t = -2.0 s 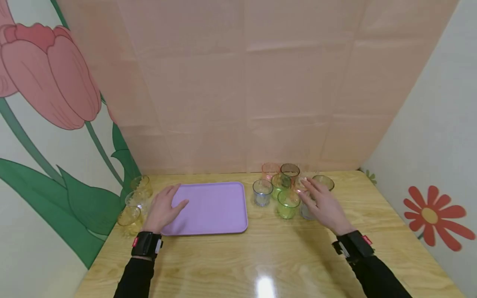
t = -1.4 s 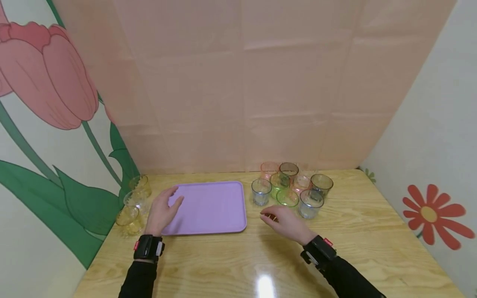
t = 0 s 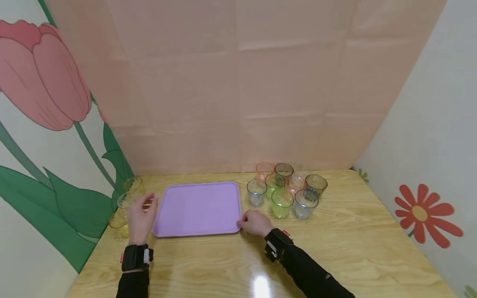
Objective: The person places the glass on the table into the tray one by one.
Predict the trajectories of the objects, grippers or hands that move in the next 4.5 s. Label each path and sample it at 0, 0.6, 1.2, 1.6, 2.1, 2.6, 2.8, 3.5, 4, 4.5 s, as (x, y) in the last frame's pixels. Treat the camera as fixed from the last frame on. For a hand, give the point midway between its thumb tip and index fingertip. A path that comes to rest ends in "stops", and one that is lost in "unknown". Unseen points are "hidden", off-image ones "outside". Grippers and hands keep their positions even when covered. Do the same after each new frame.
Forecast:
yellow glass: (121, 221) (121, 221) (121, 221) (126, 220) (125, 220) (118, 214) (116, 212) (126, 202) (137, 199) (152, 192)
left hand: (166, 196) (136, 201) (134, 214) (134, 219) (134, 220) (129, 210) (130, 207) (145, 196) (156, 193) (170, 187)

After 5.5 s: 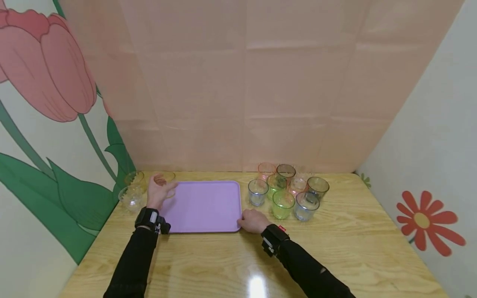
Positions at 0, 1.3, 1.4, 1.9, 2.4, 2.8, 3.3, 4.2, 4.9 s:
left hand: (181, 179) (182, 178) (182, 179) (184, 180) (184, 181) (183, 180) (179, 175) (171, 185) (166, 186)

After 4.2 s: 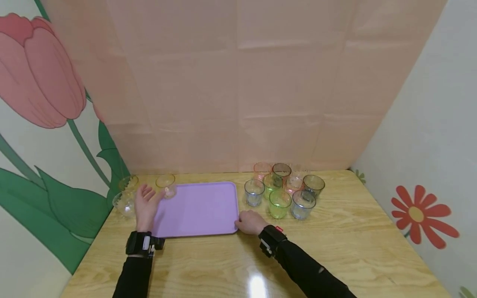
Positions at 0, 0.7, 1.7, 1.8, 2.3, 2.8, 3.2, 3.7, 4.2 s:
left hand: (166, 188) (161, 189) (131, 197) (132, 198) (134, 204) (134, 204) (137, 201) (139, 199) (145, 197)

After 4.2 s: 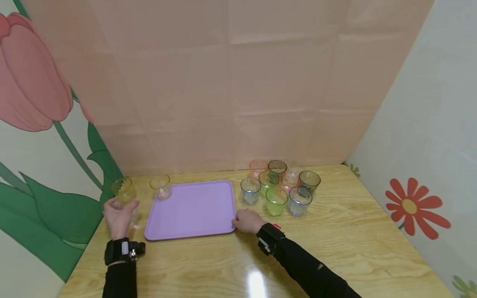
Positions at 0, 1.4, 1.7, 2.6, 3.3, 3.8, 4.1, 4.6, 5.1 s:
clear glass: (123, 209) (143, 199) (149, 199) (156, 204) stops
left hand: (140, 199) (164, 191) (166, 192) (170, 200) (171, 200) (171, 201) (170, 201) (161, 193) (150, 192)

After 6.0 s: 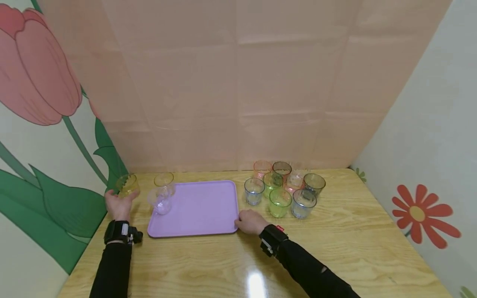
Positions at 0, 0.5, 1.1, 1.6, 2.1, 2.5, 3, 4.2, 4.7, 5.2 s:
yellow glass: (127, 185) (127, 185) (128, 183) (130, 185) (127, 187) (127, 189) (129, 197) (133, 202) (137, 205) (141, 209)
left hand: (137, 191) (136, 186) (138, 184) (139, 185) (138, 184) (139, 184) (144, 189) (148, 194) (153, 198) (158, 203)

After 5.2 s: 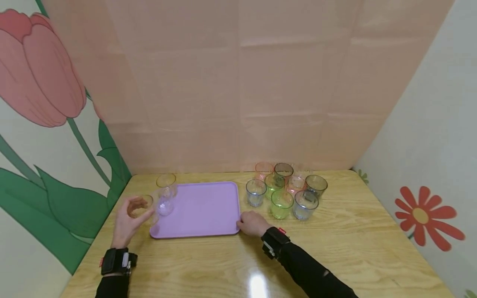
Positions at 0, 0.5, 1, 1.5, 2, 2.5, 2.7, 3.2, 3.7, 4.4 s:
yellow glass: (143, 209) (154, 217) (157, 219) stops
left hand: (160, 204) (170, 213) (174, 217) (174, 216) (157, 204) (159, 219) (162, 223) stops
right hand: (253, 225) (253, 225) (252, 225) (253, 225) (253, 225) (252, 225) (252, 225) (254, 222) (266, 198) (310, 190)

